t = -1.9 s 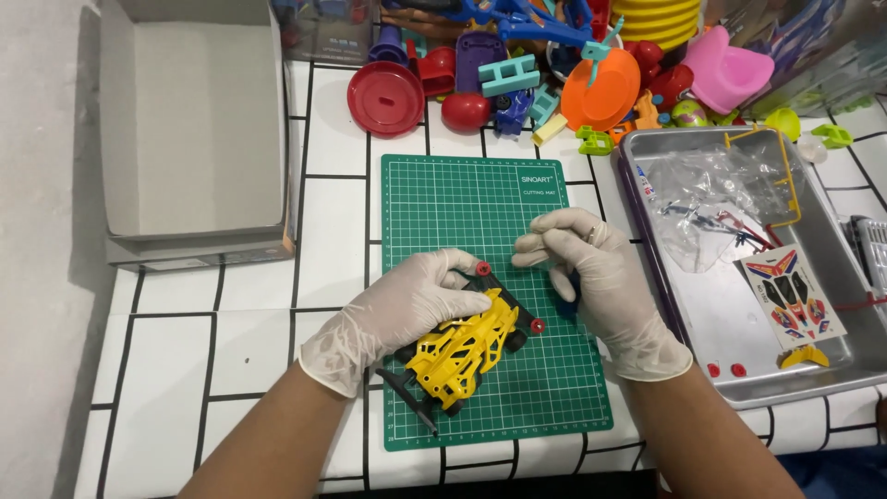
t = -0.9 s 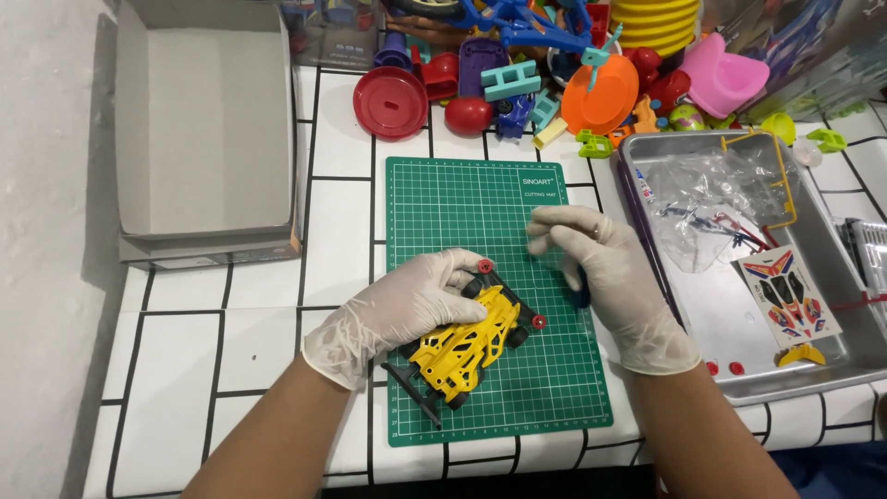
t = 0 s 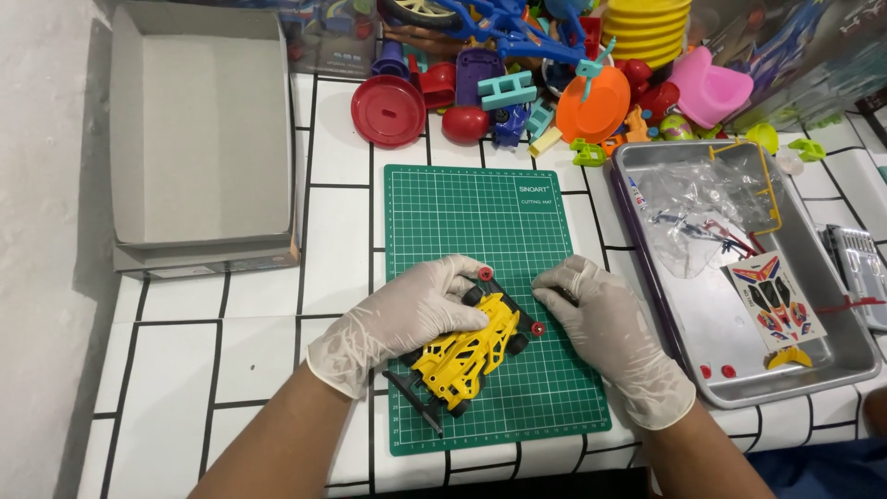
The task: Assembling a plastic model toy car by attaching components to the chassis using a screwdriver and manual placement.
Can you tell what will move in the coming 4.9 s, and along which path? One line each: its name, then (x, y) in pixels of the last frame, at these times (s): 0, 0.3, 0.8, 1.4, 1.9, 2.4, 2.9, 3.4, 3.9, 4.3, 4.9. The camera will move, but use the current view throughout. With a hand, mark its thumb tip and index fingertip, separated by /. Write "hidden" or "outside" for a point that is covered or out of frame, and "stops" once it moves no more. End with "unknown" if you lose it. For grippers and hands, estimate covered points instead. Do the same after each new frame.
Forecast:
right hand: (534, 293)/(531, 288) (534, 293)/(529, 283) (535, 281)/(530, 281) (492, 268)/(486, 266) (489, 270)/(484, 270) (486, 271)/(482, 274) stops

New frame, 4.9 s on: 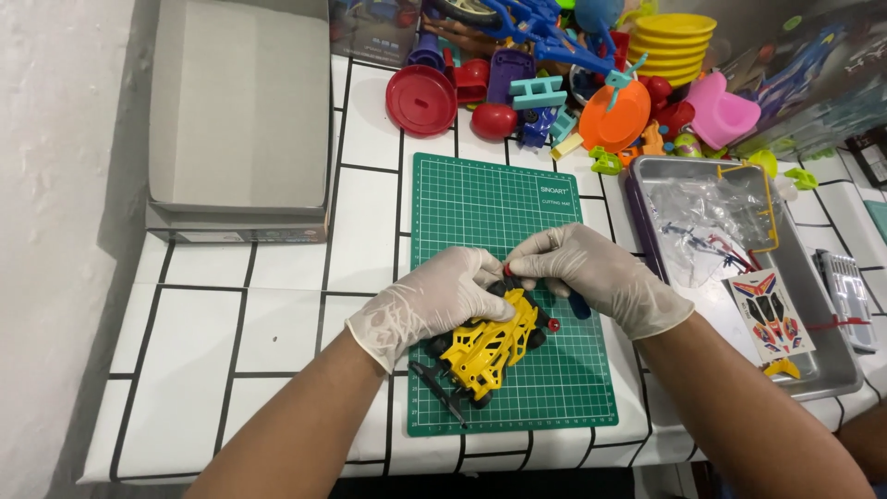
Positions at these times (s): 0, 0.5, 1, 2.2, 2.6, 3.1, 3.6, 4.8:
blue-handled screwdriver: (578, 302) (588, 285) (592, 274) (541, 274) (539, 272) (538, 272) (532, 273) (567, 274)
left hand: (515, 319)/(503, 275) (512, 319)/(512, 247) (515, 319)/(512, 260) (517, 313)/(524, 265) (516, 314)/(518, 268) (516, 315)/(514, 265) (496, 274)/(512, 283) (503, 274)/(509, 282)
right hand: (505, 264)/(502, 263) (581, 255)/(575, 228) (587, 291)/(563, 245) (554, 288)/(542, 265) (557, 287)/(539, 265) (566, 283)/(541, 265) (577, 274)/(535, 272) (554, 286)/(550, 268)

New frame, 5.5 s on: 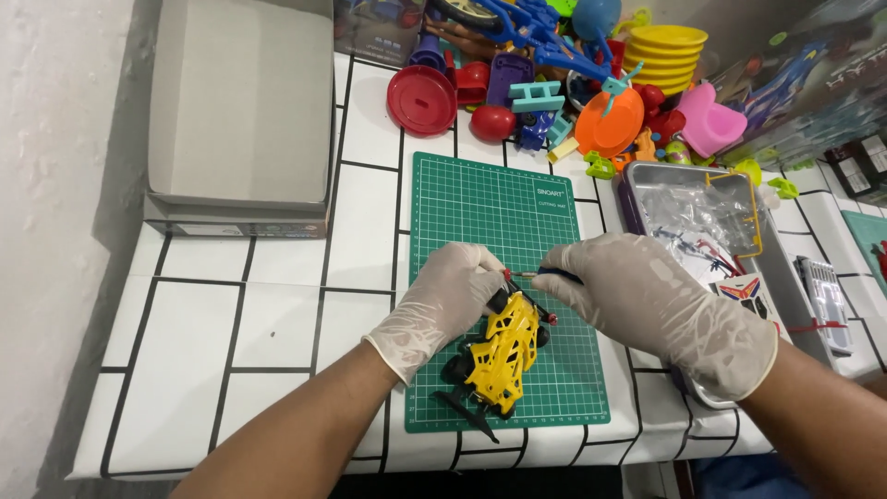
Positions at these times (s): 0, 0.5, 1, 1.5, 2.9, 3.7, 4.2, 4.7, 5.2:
blue-handled screwdriver: (553, 274) (555, 277) (552, 282) (534, 280) hidden (576, 270) (537, 267) stops
left hand: (497, 279)/(511, 283) (497, 278)/(510, 283) (497, 279)/(510, 283) (495, 280)/(509, 288) (497, 283)/(510, 291) (506, 268)/(515, 269) (499, 266)/(512, 253) stops
right hand: (545, 278)/(545, 271) (546, 287)/(544, 268) (541, 292)/(535, 275) (536, 288)/(528, 269) (525, 279)/(518, 285) (543, 279)/(538, 273) (501, 285)/(497, 265) (515, 282)/(507, 255) (517, 277)/(510, 259)

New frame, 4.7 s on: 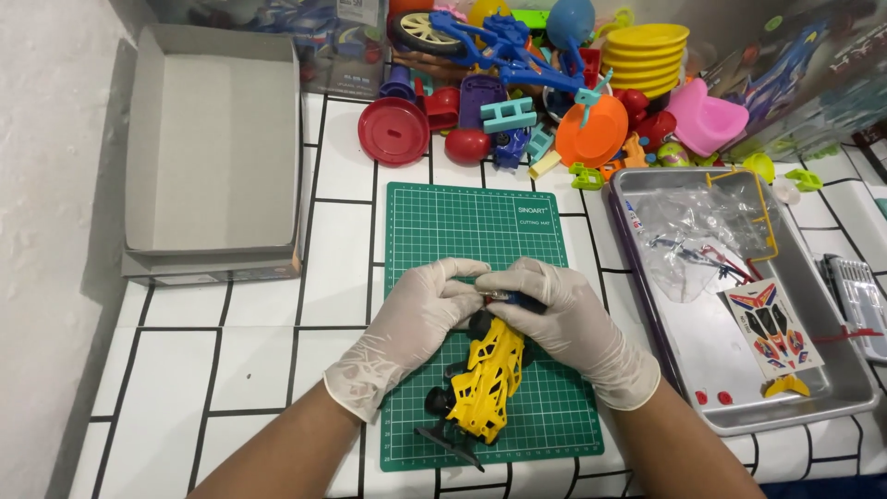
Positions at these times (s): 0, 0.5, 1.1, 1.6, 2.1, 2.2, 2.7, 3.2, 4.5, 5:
yellow and black model car: (486, 377) (489, 373) (483, 364) (456, 293) (450, 291) (461, 294) (500, 323) (457, 306) (488, 324) (490, 323)
blue-handled screwdriver: (518, 298) (515, 294) (537, 276) (569, 241) (554, 247) (550, 250) (583, 336) (604, 344) stops
small red roller: (725, 398) (725, 398) (725, 398) (725, 398) (725, 398) (725, 398) (725, 398) (725, 398) (542, 395) (539, 394)
left hand: (480, 302)/(490, 268) (488, 300)/(491, 272) (477, 286)/(487, 270) (436, 246)/(444, 214) (462, 349)/(462, 281) (472, 351)/(471, 283) (523, 383)/(512, 295) (350, 334)/(381, 276) (521, 396)/(522, 386) (525, 384)/(513, 393)
right hand: (487, 308)/(475, 282) (489, 302)/(479, 285) (525, 287)/(506, 244) (568, 245)/(557, 222) (552, 251)/(548, 226) (545, 261)/(540, 240) (578, 347)/(591, 309) (744, 392)/(733, 377) (546, 394)/(538, 390) (543, 407)/(529, 385)

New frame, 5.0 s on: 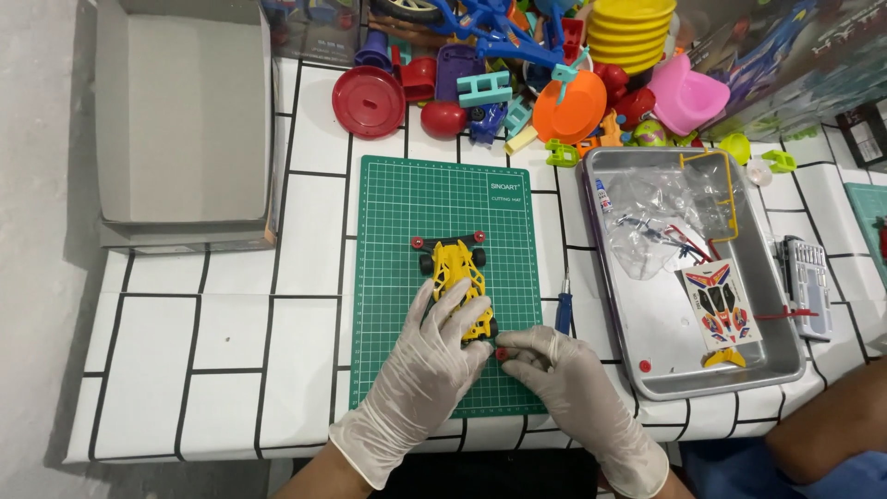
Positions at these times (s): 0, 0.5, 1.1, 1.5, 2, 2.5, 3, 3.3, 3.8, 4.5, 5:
small red roller: (644, 366) (644, 366) (646, 364) (663, 352) (469, 369) (447, 359) stops
left hand: (485, 346)/(474, 353) (485, 351)/(490, 344) (501, 343)/(514, 309) (464, 358)/(460, 324) (440, 359)/(435, 345) (439, 357)/(433, 347) (436, 360)/(434, 353) (435, 361)/(433, 354) (432, 354)/(435, 354) (404, 329)/(396, 286) (443, 346)/(388, 275)
right hand: (502, 365)/(492, 346) (540, 372)/(539, 346) (651, 371)/(664, 377) (658, 361)/(666, 355) (468, 381)/(466, 352) (444, 367)/(445, 352) (442, 365)/(443, 348) (442, 362)/(443, 345) (450, 376)/(453, 345) (684, 374)/(694, 385) (686, 371)/(697, 383)

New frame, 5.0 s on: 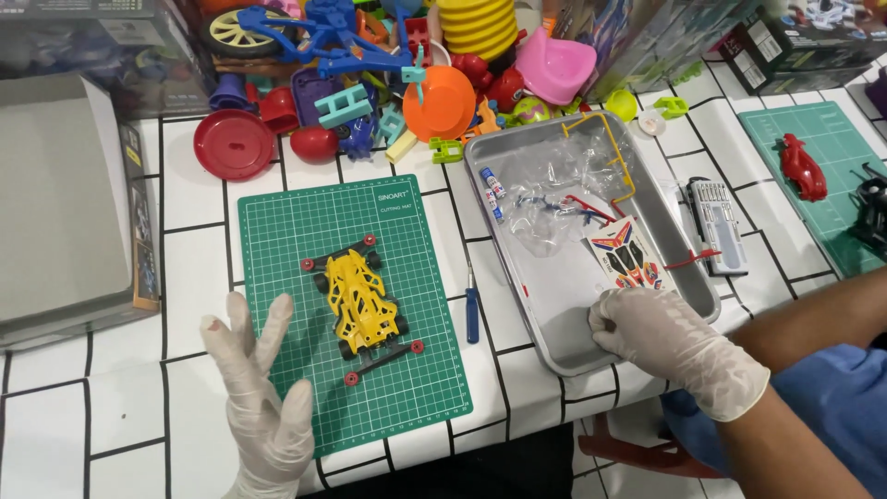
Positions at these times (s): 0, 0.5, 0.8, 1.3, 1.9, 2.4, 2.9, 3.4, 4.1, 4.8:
tiny metal screw: hidden hidden (429, 419) (404, 418) (399, 403) (370, 387) (394, 420) (432, 368) (414, 344) hidden
left hand: (306, 377)/(212, 323) (444, 419)/(442, 394) (418, 421)/(420, 410) (394, 415)/(397, 421) (391, 407)/(391, 412) (366, 391)/(372, 397) (400, 409)/(401, 419) (381, 394)/(373, 338) (385, 383)/(408, 357) (384, 378)/(411, 356)
right hand: (604, 337)/(615, 346) (481, 397)/(483, 404) (432, 413)/(439, 425) (411, 427)/(412, 418) (408, 411)/(406, 413) (445, 365)/(448, 394) (397, 422)/(386, 413) (433, 372)/(430, 367) (421, 347)/(415, 346) (420, 354)/(414, 353)

